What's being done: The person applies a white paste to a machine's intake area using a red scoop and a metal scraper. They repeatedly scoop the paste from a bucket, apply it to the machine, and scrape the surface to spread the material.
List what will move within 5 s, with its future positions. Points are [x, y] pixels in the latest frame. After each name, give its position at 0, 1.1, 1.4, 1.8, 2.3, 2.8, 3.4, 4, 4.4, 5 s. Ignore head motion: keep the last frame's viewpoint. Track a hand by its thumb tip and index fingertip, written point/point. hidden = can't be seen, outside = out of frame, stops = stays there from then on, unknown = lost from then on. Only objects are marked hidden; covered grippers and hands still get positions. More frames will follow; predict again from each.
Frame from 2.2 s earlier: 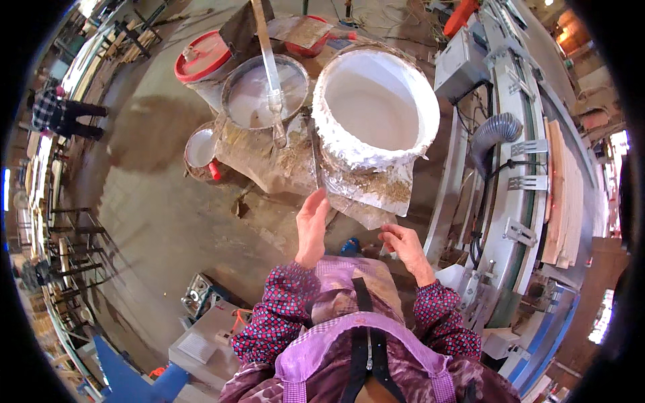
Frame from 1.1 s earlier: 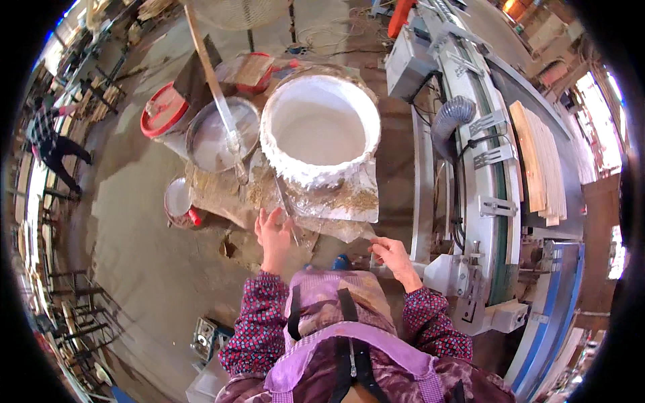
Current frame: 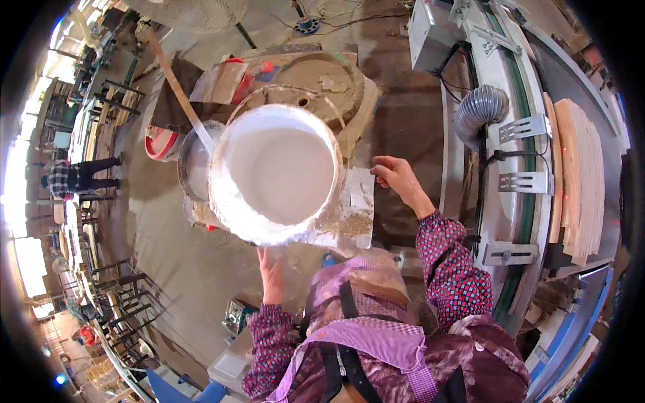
round dirty bucket lid: [317, 89] [313, 86] [315, 90] [310, 74] [304, 70] [288, 75] [295, 83] [290, 78] [314, 79] [294, 82]
cardboard sheet with blue stripe: [367, 106] [367, 106] [367, 106] [367, 106] [367, 106] [335, 110] [327, 61] [337, 98] [346, 94] [327, 60]
left hand: [281, 267]/[280, 252] [232, 282]/[231, 271] [202, 275]/[201, 263] [248, 94]/[246, 56] [311, 49]/[313, 41] [299, 45]/[304, 35] [301, 58]/[318, 56] [306, 53]/[311, 41] [333, 57]/[324, 44] [312, 54]/[316, 54]
right hand: [376, 167]/[373, 164] [357, 107]/[365, 104] [355, 102]/[364, 106] [327, 99]/[339, 94] [309, 97]/[315, 82] [370, 94]/[373, 89] [324, 85]/[326, 74] [371, 90]/[372, 86] [366, 87]/[366, 84] [322, 91]/[323, 76]

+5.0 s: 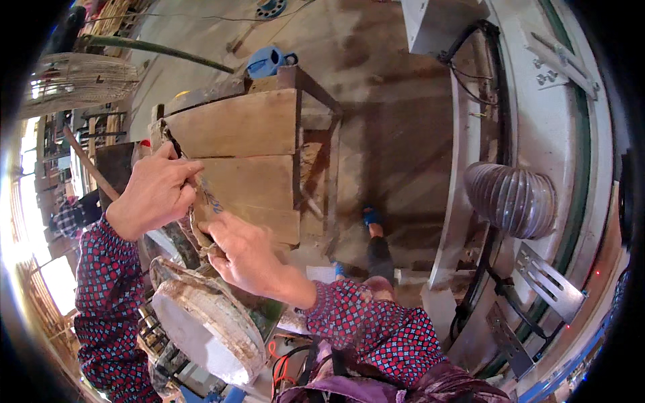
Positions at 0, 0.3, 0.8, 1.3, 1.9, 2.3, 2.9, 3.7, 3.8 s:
long flat metal scraper: hidden hidden hidden hidden hidden [221, 356] [261, 273] [238, 312] [237, 313]
round dirty bucket lid: [190, 217] [180, 228] [214, 207] [207, 187] stops
cardboard sheet with blue stripe: [205, 199] [202, 204] [230, 197] [281, 239] [303, 202] hidden hidden hidden hidden
left hand: [186, 185]/[200, 165] [176, 190]/[189, 169] [211, 160]/[221, 150] [126, 124]/[130, 85] [152, 389]/[133, 374] [224, 400]/[219, 390] [266, 323]/[267, 317] [264, 366]/[271, 367] [264, 366]/[270, 367]
right hand: [216, 250]/[209, 226] [211, 264]/[202, 239] [243, 221]/[242, 201] [332, 156]/[333, 148] [302, 143]/[314, 133] [285, 106]/[290, 110] [306, 127]/[310, 120] [243, 355]/[247, 348] [242, 353]/[245, 348]

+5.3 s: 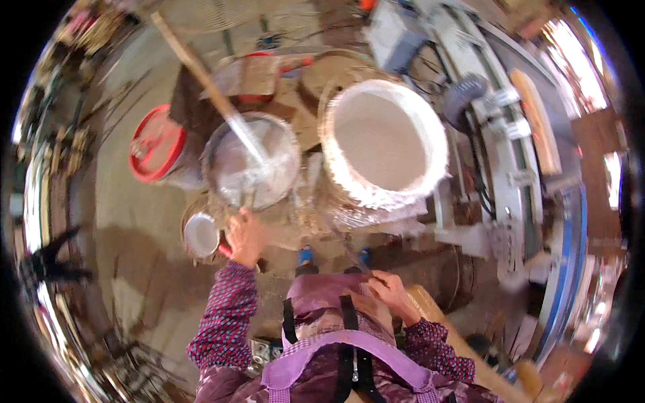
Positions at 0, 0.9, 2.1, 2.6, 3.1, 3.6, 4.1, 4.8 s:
long flat metal scraper: [350, 249] [414, 264] hidden hidden [531, 314] [526, 325] [520, 329] [503, 318]
left hand: [258, 227]/[241, 211] [413, 239]/[426, 216] [505, 303]/[513, 289] [537, 290]/[546, 278] [567, 239]/[569, 230] [570, 271]/[574, 276] [543, 326]/[545, 330] [510, 368]/[510, 374]
right hand: [372, 283]/[371, 282] [417, 319]/[408, 315] [505, 332]/[502, 327] [519, 317]/[511, 313] [530, 321]/[528, 318] [531, 326]/[528, 324] [532, 328]/[527, 333] [527, 325]/[521, 331]

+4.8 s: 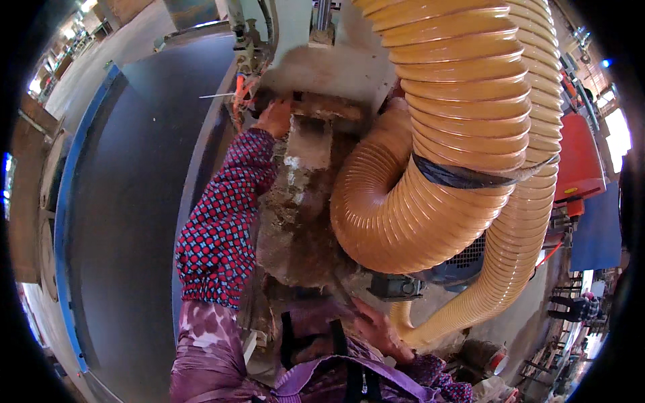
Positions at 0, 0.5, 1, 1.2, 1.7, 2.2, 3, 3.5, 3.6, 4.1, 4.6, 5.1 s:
long flat metal scraper: [344, 291] [351, 291] [323, 240] [326, 223] [322, 199] [332, 178] [336, 156] [334, 150] [317, 151] [310, 156] [317, 157] [320, 159]
glue-crusted wooden block: [321, 107] [279, 122] hidden hidden hidden hidden hidden hidden hidden hidden hidden hidden
left hand: [288, 112]/[291, 96] [260, 165]/[256, 165] [297, 258]/[295, 253] [312, 256]/[311, 252] [311, 215]/[307, 191] [338, 196]/[338, 195] [349, 173]/[350, 170] [339, 149]/[345, 175] [307, 152]/[313, 168] [304, 172]/[314, 181] [320, 177]/[327, 190] [321, 181]/[329, 186]
right hand: [359, 320]/[357, 298] [361, 312]/[358, 294] [336, 299]/[337, 275] [328, 292]/[333, 265] [320, 250]/[327, 227] [305, 216]/[309, 201] [328, 169]/[326, 167] [337, 182]/[340, 169] [306, 177]/[311, 171] [307, 184]/[300, 181] [312, 194]/[307, 186] [318, 196]/[320, 185]

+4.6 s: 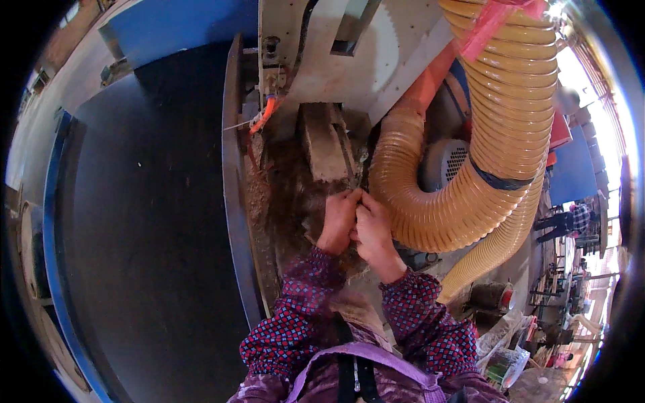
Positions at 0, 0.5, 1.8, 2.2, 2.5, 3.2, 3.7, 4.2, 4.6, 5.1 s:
long flat metal scraper: [350, 171] [345, 171] [370, 230] [367, 237] [373, 234] [394, 193] [381, 210] [368, 225] [380, 219] [355, 209]
left hand: [359, 190]/[366, 199] [352, 191]/[359, 194] [347, 218]/[356, 227] [361, 216]/[371, 220] [369, 212]/[377, 222] [382, 177]/[389, 181] [374, 186]/[383, 194] [363, 189]/[365, 204] [368, 191]/[374, 201] [353, 178]/[356, 187]
right hand: [355, 206]/[347, 200] [354, 205]/[351, 194] [398, 289]/[388, 268] [395, 293]/[386, 274] [401, 290]/[392, 271] [453, 227]/[442, 214] [416, 251]/[407, 232] [377, 273]/[379, 250] [412, 273]/[409, 248] [359, 267]/[368, 234]

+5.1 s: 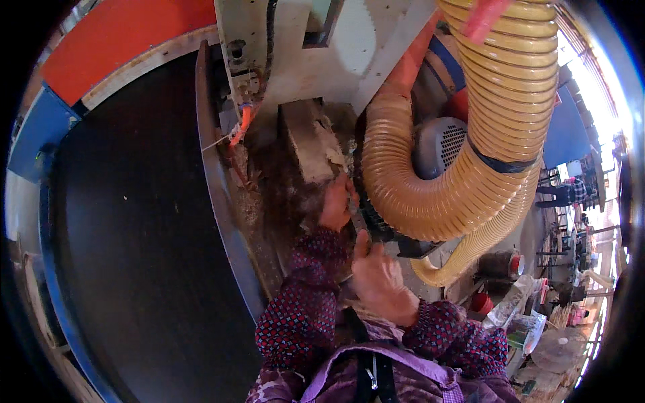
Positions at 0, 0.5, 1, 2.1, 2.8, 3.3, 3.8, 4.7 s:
long flat metal scraper: [353, 207] [349, 205] [381, 215] [367, 228] [361, 218] [359, 214] [361, 213] [363, 221]
left hand: [346, 174]/[351, 183] [352, 183]/[348, 192] [375, 199]/[384, 213] [354, 194]/[358, 219] [350, 195]/[356, 217] [346, 183]/[351, 206] [351, 179]/[359, 199] [349, 189]/[363, 204]
right hand: [366, 266]/[370, 231] [362, 252]/[366, 225] [419, 272]/[414, 250] [379, 272]/[377, 251] [383, 266]/[379, 245] [376, 259]/[374, 233] [379, 253]/[376, 231] [383, 259]/[376, 238]

